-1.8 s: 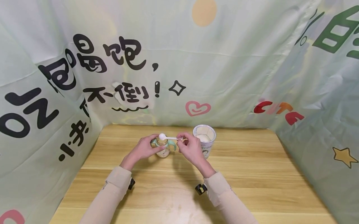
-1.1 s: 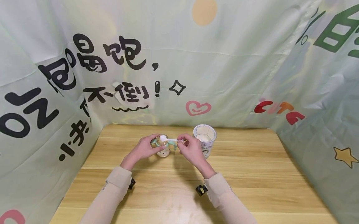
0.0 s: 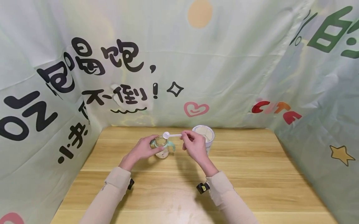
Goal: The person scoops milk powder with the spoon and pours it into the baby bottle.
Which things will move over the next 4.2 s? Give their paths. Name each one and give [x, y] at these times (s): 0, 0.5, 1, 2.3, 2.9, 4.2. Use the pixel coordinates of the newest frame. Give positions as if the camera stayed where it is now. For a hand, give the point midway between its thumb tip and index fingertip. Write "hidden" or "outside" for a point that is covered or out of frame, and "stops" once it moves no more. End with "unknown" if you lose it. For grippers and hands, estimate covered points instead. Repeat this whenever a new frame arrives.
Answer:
white plastic measuring spoon: [173, 136] [177, 133] [184, 131] [202, 129] [206, 129] [209, 135]
left hand: [164, 142] [167, 139] [173, 135] [191, 134] [196, 133] unknown
right hand: [184, 134] [189, 132] [195, 130] [216, 128] [220, 129] [217, 133]

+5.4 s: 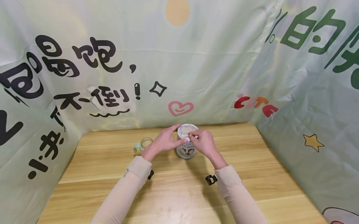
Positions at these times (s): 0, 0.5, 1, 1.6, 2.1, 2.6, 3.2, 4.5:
white plastic measuring spoon: [190, 136] [190, 136] [192, 135] [192, 133] [192, 132] [192, 132] [192, 131] [189, 127]
right hand: [192, 136] [193, 134] [197, 132] [201, 129] [200, 128] [202, 127] [205, 127] [202, 124]

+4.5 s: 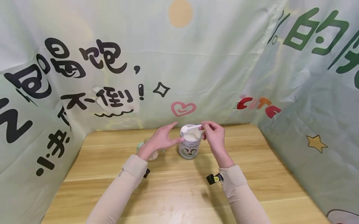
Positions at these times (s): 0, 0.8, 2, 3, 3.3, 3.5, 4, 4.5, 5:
white plastic measuring spoon: [191, 128] [179, 129] [163, 134] [159, 136] stops
left hand: [183, 130] [169, 135] [154, 143] stops
right hand: [205, 124] [192, 125] [174, 131] [169, 134] [167, 136] [167, 137] stops

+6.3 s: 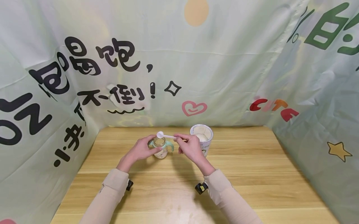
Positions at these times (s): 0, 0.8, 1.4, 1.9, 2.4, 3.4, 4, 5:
white plastic measuring spoon: [167, 136] [172, 133] [185, 128] [196, 125] [203, 126] [208, 131] [209, 134] [206, 134]
left hand: [162, 142] [163, 142] [170, 141] [179, 139] [188, 136] [198, 135] stops
right hand: [178, 137] [184, 133] [197, 129] [209, 127] [216, 128] [221, 132] [220, 133] [212, 132]

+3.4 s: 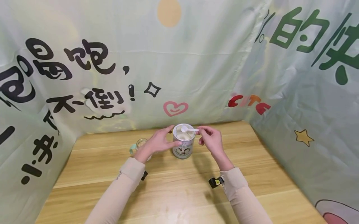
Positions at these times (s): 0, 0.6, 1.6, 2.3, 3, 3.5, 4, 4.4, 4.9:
white plastic measuring spoon: [190, 129] [191, 132] [188, 133] [184, 134] [184, 135] [184, 135] [186, 135] stops
right hand: [202, 130] [201, 131] [194, 130] [188, 133] [187, 133] [187, 134] [190, 132] [191, 132] [195, 128]

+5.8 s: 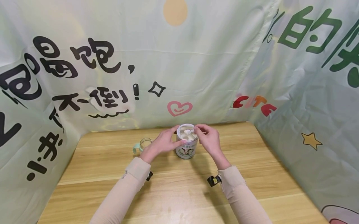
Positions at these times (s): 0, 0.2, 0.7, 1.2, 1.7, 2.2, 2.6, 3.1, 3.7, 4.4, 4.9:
white plastic measuring spoon: [191, 131] [191, 131] [191, 132] [191, 132] [191, 132] [192, 131] [193, 129] [191, 126] [187, 125] [179, 128] [173, 130]
left hand: [186, 133] [186, 133] [186, 133] [186, 133] [186, 133] [186, 133] [185, 133] [181, 131] [176, 131] [169, 133] [163, 135]
right hand: [197, 128] [197, 128] [197, 128] [198, 128] [200, 127] [203, 126] [205, 124] [203, 121] [200, 121] [191, 123] [186, 125]

